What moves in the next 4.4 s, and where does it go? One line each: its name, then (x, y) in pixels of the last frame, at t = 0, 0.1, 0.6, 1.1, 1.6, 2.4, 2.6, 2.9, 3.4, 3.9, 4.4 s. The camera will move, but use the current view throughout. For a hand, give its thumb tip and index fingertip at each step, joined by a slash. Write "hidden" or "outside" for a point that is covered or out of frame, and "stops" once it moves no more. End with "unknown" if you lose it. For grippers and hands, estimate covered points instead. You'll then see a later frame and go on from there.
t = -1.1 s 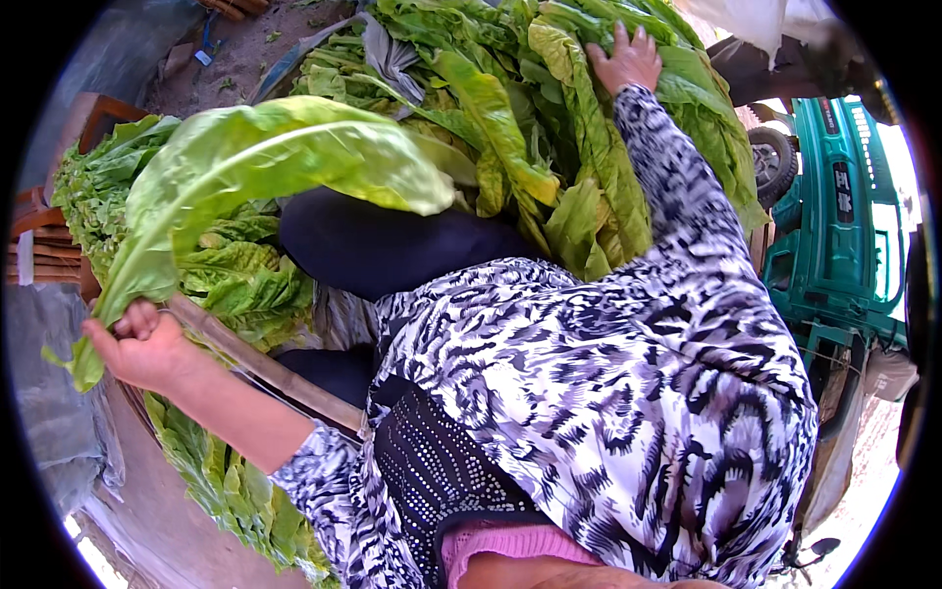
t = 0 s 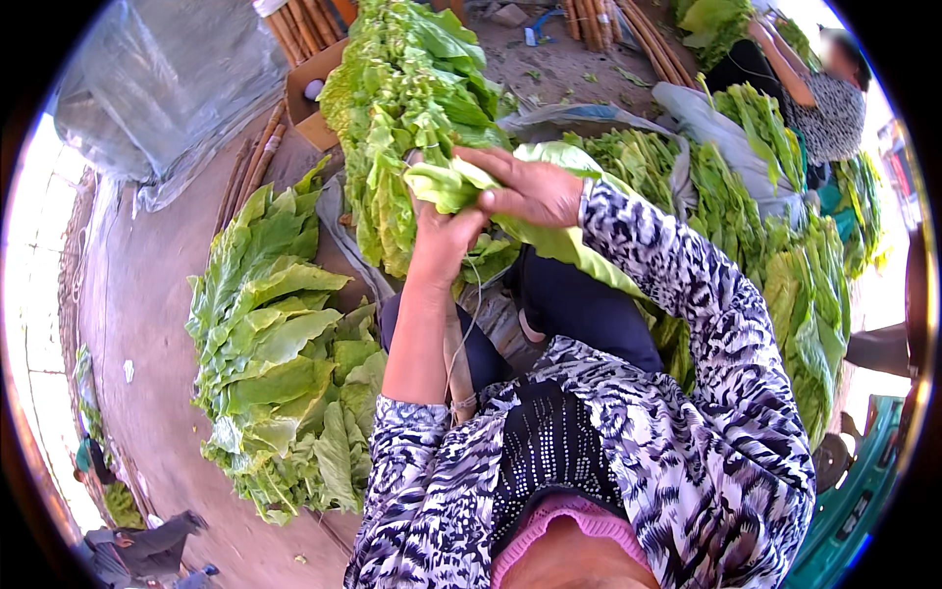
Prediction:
bunch of broad light-green tobacco leaves: (537, 214) (536, 226) (546, 227) (501, 235) (383, 251) (419, 233) stops
bunch of wrinkled yellow-green tobacco leaves: (698, 296) (698, 296) (698, 296) (698, 296) (698, 296) (716, 289) (684, 293) (681, 284) (707, 250) (586, 273) (540, 233)
thin white string: (468, 317) (462, 317) (410, 188) hidden hidden (412, 205) (425, 202) (435, 204) (423, 219) (446, 179) (403, 223)
left hand: (489, 198)/(470, 172) (500, 221)/(489, 188) (474, 248)/(456, 233) (384, 198)/(388, 204) (376, 182)/(379, 187) (387, 248)/(405, 238) (409, 249)/(427, 238) (430, 249)/(445, 239) (424, 267)/(436, 258) (508, 217)/(498, 205) (389, 276)/(400, 286)
right hand: (483, 197)/(460, 145) (476, 201)/(448, 156) (512, 210)/(496, 194) (453, 194)/(455, 182) (387, 202)/(386, 176) (713, 214)/(722, 214) (671, 217)/(687, 212) (685, 204)/(688, 205) (731, 174)/(732, 170) (526, 250)/(524, 208) (485, 235)/(484, 224)

